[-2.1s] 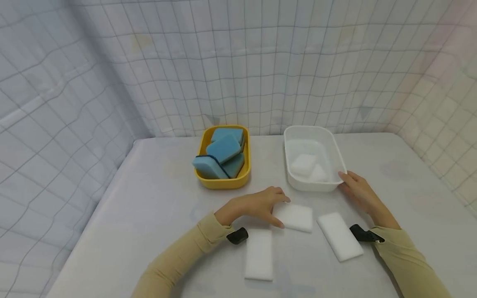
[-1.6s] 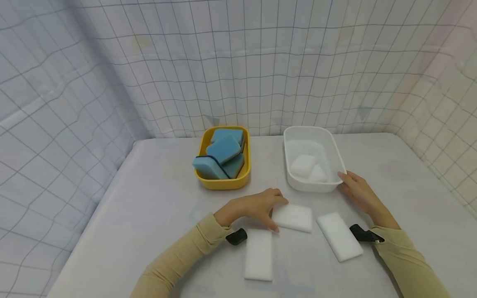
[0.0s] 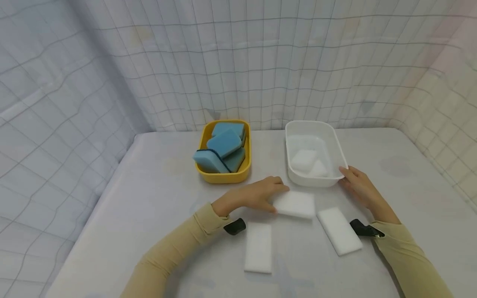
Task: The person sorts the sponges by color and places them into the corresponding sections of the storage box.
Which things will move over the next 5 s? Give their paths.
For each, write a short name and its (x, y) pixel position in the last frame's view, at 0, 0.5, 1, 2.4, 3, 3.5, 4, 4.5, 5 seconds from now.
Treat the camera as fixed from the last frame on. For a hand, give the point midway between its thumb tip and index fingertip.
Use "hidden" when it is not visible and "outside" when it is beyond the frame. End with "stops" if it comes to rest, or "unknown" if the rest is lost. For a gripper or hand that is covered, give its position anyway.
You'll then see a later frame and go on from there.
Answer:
white rectangular sponge: (294, 204) (302, 191) (305, 176) (313, 161) (316, 159) (315, 165) stops
left hand: (276, 201) (282, 188) (285, 177) (294, 164) (297, 161) (298, 161) (294, 161) (292, 165) (289, 173)

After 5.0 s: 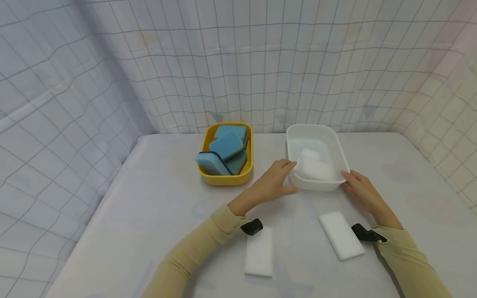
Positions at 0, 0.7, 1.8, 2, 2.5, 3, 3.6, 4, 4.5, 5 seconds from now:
white rectangular sponge: (259, 251) (259, 251) (259, 251) (259, 251) (259, 251) (259, 251) (259, 251) (260, 251) (270, 243) (284, 215)
left hand: (290, 176) (283, 189) (270, 218) (267, 223) (263, 232) (259, 240) (257, 249) (256, 251) (264, 240) (278, 213)

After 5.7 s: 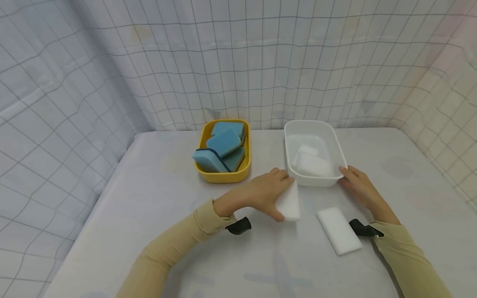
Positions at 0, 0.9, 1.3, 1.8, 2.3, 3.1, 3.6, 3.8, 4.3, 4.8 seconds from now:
white rectangular sponge: (288, 200) (300, 190) (304, 187) (310, 179) (312, 167) (307, 163) (305, 160) stops
left hand: (283, 199) (293, 189) (296, 185) (301, 178) (304, 166) (305, 165) (306, 168) (307, 172) (312, 186) (315, 198)

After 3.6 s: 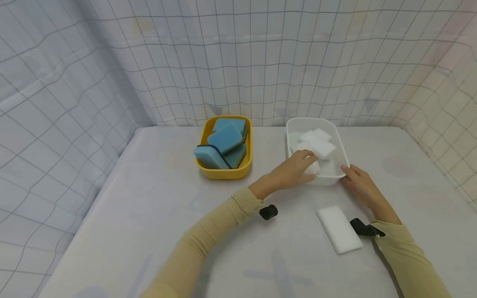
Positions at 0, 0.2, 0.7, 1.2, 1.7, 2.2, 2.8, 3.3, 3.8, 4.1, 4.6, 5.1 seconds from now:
white rectangular sponge: (340, 229) (340, 229) (340, 229) (340, 229) (340, 229) (340, 229) (340, 229) (342, 229) (342, 229) (342, 229) (340, 224) (338, 216)
left hand: (308, 167) (309, 171) (314, 185) (317, 197) (321, 212) (324, 223) (323, 229) (328, 236) (327, 236) (327, 235) (324, 229) (322, 221)

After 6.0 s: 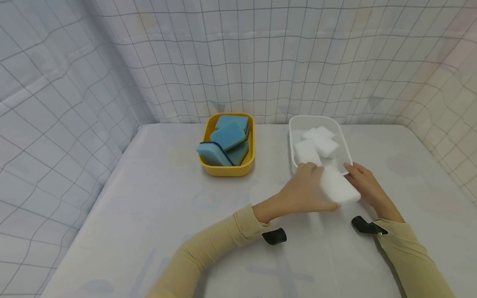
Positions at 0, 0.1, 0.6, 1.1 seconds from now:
white rectangular sponge: (337, 185) (334, 176) (324, 161) (321, 158)
left hand: (321, 190) (319, 180) (310, 165) (310, 159)

